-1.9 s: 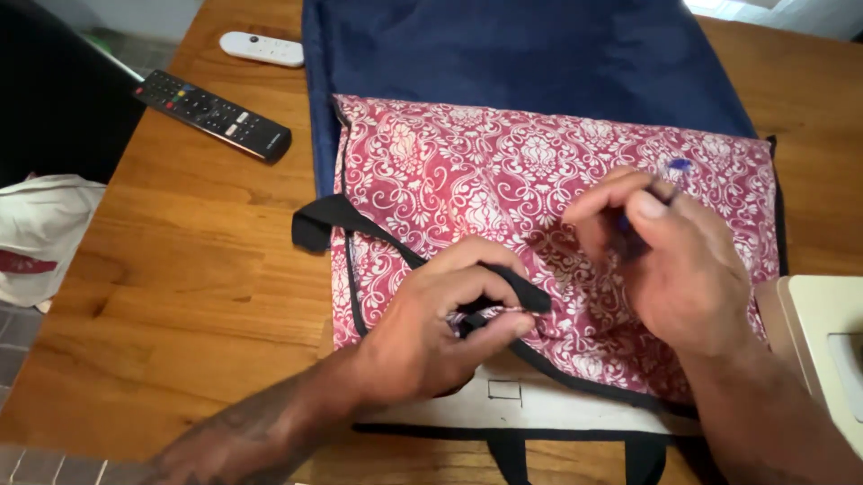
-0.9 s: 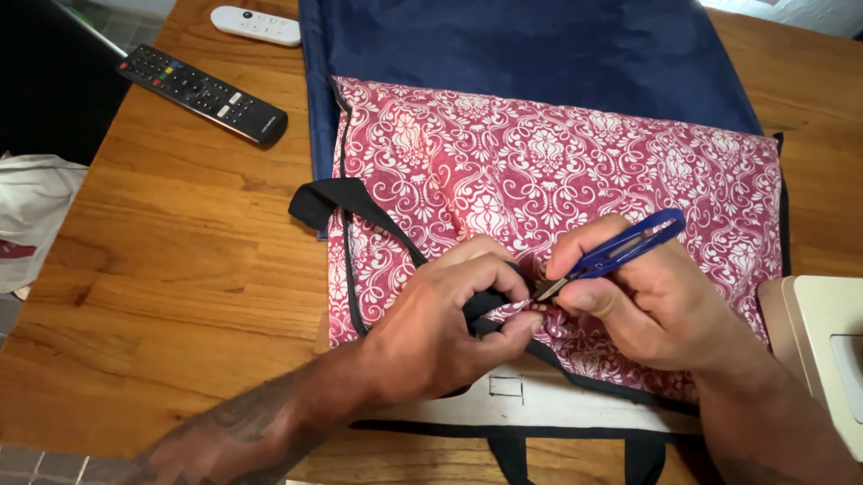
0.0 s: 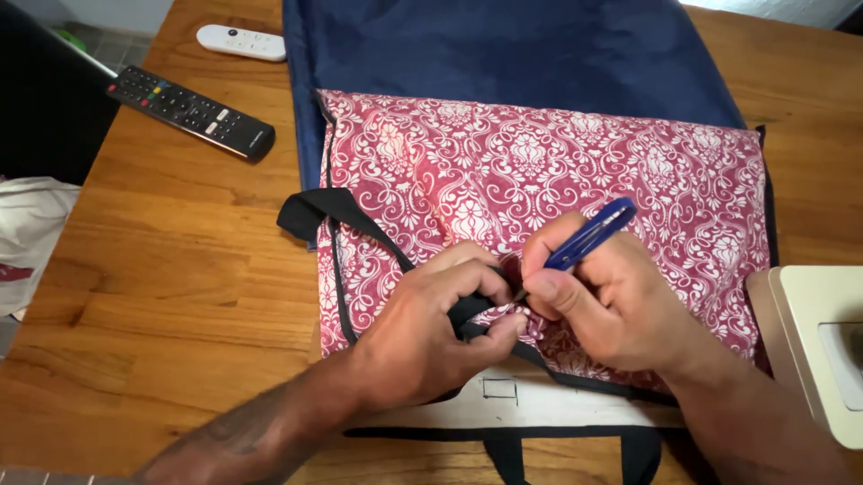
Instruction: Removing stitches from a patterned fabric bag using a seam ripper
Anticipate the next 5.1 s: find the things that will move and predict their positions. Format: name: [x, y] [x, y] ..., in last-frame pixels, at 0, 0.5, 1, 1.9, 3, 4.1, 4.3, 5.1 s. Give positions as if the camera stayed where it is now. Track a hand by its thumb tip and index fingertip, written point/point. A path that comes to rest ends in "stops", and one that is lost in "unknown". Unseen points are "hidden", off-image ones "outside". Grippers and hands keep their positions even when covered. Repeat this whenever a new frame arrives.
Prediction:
pink and white patterned fabric bag: [533, 222] [529, 225] [530, 219] [583, 262] [562, 266] [549, 262] [549, 262] [542, 260]
black fabric strap: [386, 242] [386, 240] [388, 242] [367, 293] [346, 383] [341, 379] stops
blue thread snips: [577, 245] [585, 249] [578, 245] [583, 378] [566, 377] [551, 352] stops
left hand: [520, 319]/[505, 307] [518, 320]/[503, 308] [519, 320]/[506, 307] [534, 372]/[524, 334] [475, 346]/[478, 340] [487, 364]/[488, 350] stops
right hand: [533, 275]/[526, 287] [536, 281]/[526, 284] [529, 274]/[524, 298] [541, 417]/[538, 323] [521, 359]/[524, 359] [529, 377]/[514, 348] [532, 378]/[514, 348] [528, 381]/[513, 357]

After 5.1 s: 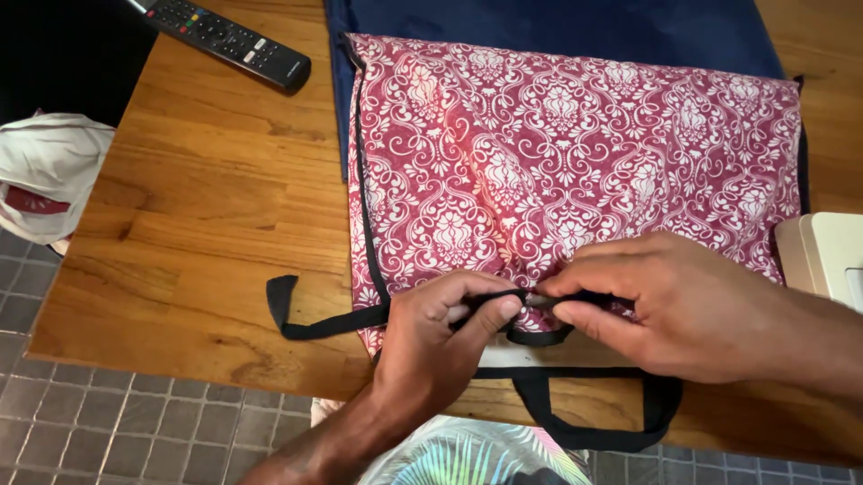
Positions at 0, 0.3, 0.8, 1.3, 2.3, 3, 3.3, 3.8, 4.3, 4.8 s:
blue thread snips: [580, 298] [582, 294] [584, 281] [588, 285] [561, 294] [555, 299] [548, 300] [548, 302] [543, 302] [572, 333]
left hand: [516, 303]/[516, 293] [515, 304]/[514, 292] [514, 302]/[515, 288] [501, 284]/[502, 284] [497, 293]/[500, 289] [501, 292]/[502, 294] [502, 292]/[499, 297] [502, 290]/[500, 296] [503, 289]/[501, 297] [516, 320]/[508, 299]
right hand: [556, 320]/[540, 301] [558, 317]/[540, 296] [557, 307]/[539, 279] [542, 305]/[546, 305] [544, 312]/[533, 299] [542, 313]/[534, 295] [541, 313]/[534, 288] [537, 313]/[533, 286] [539, 316]/[537, 284] [583, 339]/[537, 342]

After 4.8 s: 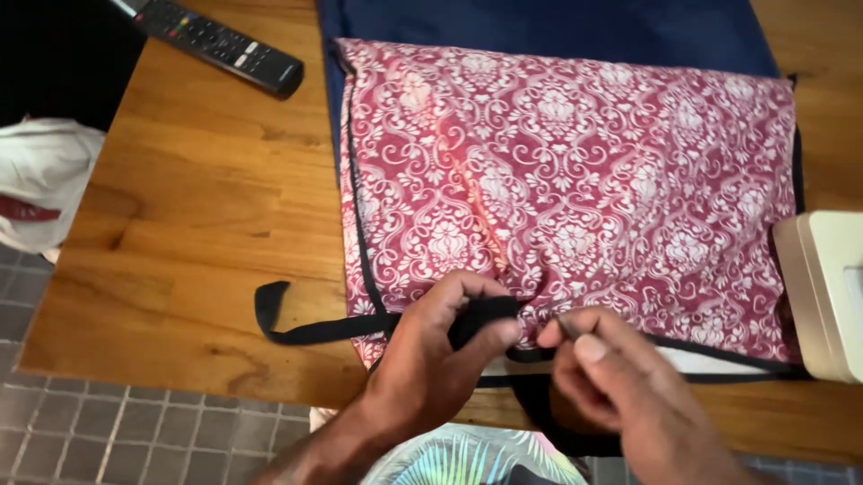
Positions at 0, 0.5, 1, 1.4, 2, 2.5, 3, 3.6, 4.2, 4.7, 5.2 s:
pink and white patterned fabric bag: [566, 212] [584, 215] [582, 218] stops
blue thread snips: [570, 338] [540, 433] [533, 411] [531, 419] [522, 414] [514, 348] [512, 345] [513, 339] stops
left hand: [514, 327]/[505, 305] [499, 319]/[496, 314] [496, 325]/[499, 311] [497, 330]/[496, 312] [494, 325]/[494, 307] [497, 324]/[497, 305] [489, 318]/[492, 314] [496, 325]/[498, 312] stops
right hand: [582, 345]/[536, 348] [529, 380]/[493, 396] [526, 355]/[507, 405] [517, 356]/[513, 408] [513, 361]/[505, 395] [515, 360]/[507, 391] [517, 360]/[511, 392] [516, 355]/[497, 369] stops

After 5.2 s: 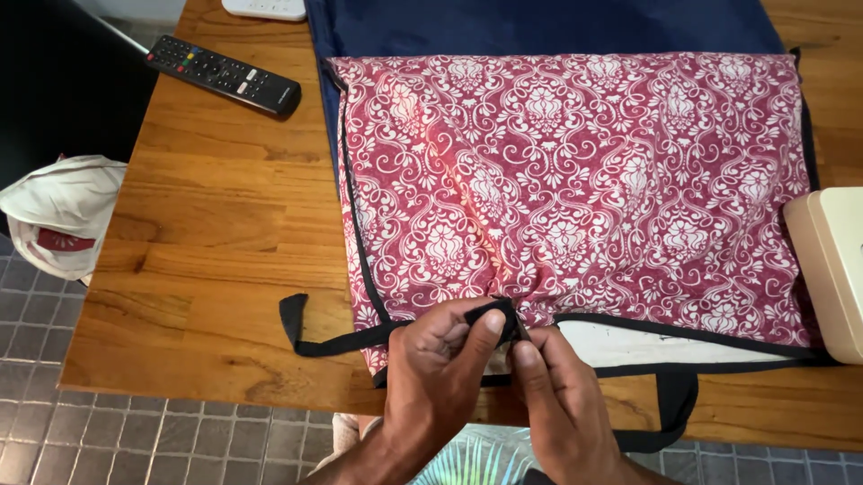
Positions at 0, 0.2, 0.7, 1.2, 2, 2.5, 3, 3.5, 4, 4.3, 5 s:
pink and white patterned fabric bag: [573, 210] [575, 211] [575, 208] [572, 209] [564, 210] [591, 211] [663, 205] stops
black fabric strap: [378, 334] [378, 334] [380, 332] [377, 334] [374, 336] [390, 330] [525, 297] [607, 233] [636, 227] [716, 114] [686, 161]
blue thread snips: [520, 333] [521, 332] [522, 331] [519, 328] [526, 325] [599, 329] [730, 212] [859, 181] outside outside [772, 35]
left hand: [498, 318]/[504, 309] [497, 321]/[502, 309] [495, 316]/[499, 306] [493, 317]/[500, 307] [488, 320]/[498, 309] [519, 324]/[504, 267] [494, 310]/[502, 294] [443, 296]/[446, 280] [609, 269]/[597, 199] [656, 168]/[645, 164] [646, 217]/[652, 200]
right hand: [522, 346]/[508, 366] [522, 347]/[506, 364] [525, 345]/[508, 364] [520, 343]/[507, 365] [537, 338]/[523, 380] [536, 330]/[536, 296] [678, 205]/[677, 213] [810, 153]/[799, 183] [798, 95]/[794, 123] outside [722, 11]/[713, 39]

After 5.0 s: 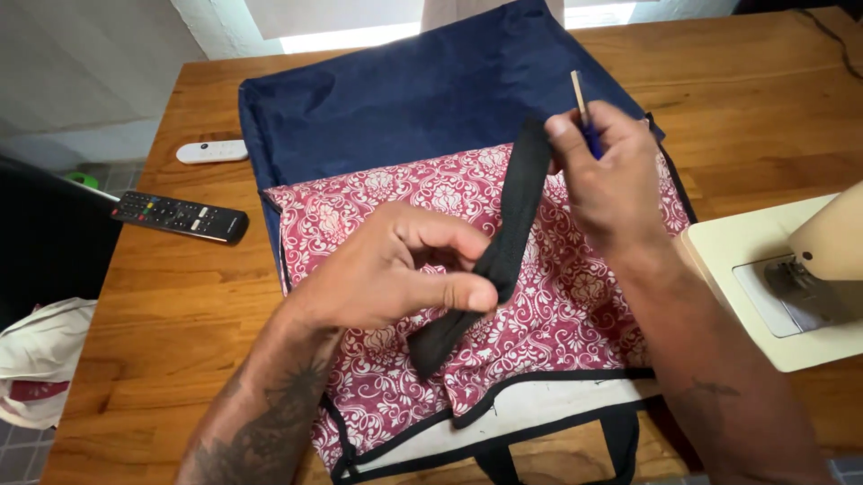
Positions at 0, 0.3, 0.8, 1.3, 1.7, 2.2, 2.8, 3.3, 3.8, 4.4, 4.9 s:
pink and white patterned fabric bag: [533, 296] [533, 296] [533, 296] [429, 303] [444, 295] [430, 284] [451, 272] [438, 266] [421, 271] [409, 270] [410, 271]
black fabric strap: [504, 259] [483, 295] [224, 343] [197, 350] stops
blue thread snips: [589, 131] [564, 142] [558, 172] [477, 397] [551, 454] [537, 468] [532, 312] [536, 321] [522, 327] [498, 338] [496, 352]
left hand: [492, 303]/[500, 286] [468, 357]/[456, 337] [217, 356]/[215, 374] [468, 415]/[423, 329] [405, 409]/[421, 362] [357, 436]/[363, 422] [442, 332]/[462, 325] [436, 330]/[452, 298] [433, 326]/[446, 300] [433, 330]/[443, 296] [433, 325]/[439, 295]
right hand: [549, 119]/[550, 138] [527, 134]/[532, 159] [524, 173]/[515, 199] [476, 381]/[453, 349] [538, 421]/[523, 386] [497, 474]/[484, 408] [496, 317]/[485, 318] [492, 323]/[488, 330] [477, 322]/[473, 320] [462, 336]/[463, 335] [451, 350]/[439, 331]

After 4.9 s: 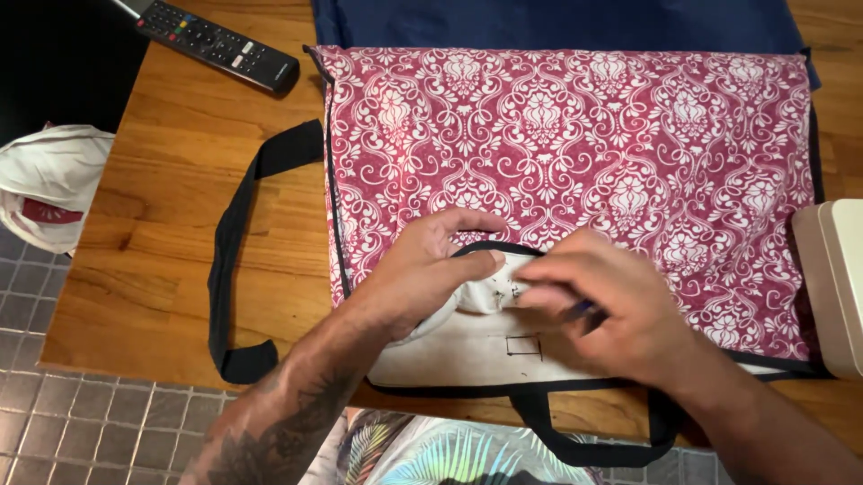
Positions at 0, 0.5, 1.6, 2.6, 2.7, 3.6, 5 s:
pink and white patterned fabric bag: [566, 210] [568, 212] [573, 213] [569, 217] [568, 216] [571, 216] [578, 232]
blue thread snips: [583, 313] [565, 328] [585, 343] [604, 336] [591, 343] [577, 324] [668, 302]
left hand: [500, 264]/[508, 230] [498, 258]/[507, 230] [489, 249]/[493, 246] [488, 246]/[492, 239] [490, 248]/[493, 240] [495, 252]/[517, 234] [564, 335]/[569, 296]
right hand: [528, 299]/[515, 274] [517, 301]/[511, 285] [540, 313]/[535, 294] [540, 334]/[553, 294] [537, 334]/[539, 289] [525, 298]/[516, 293] [596, 318]/[611, 306]

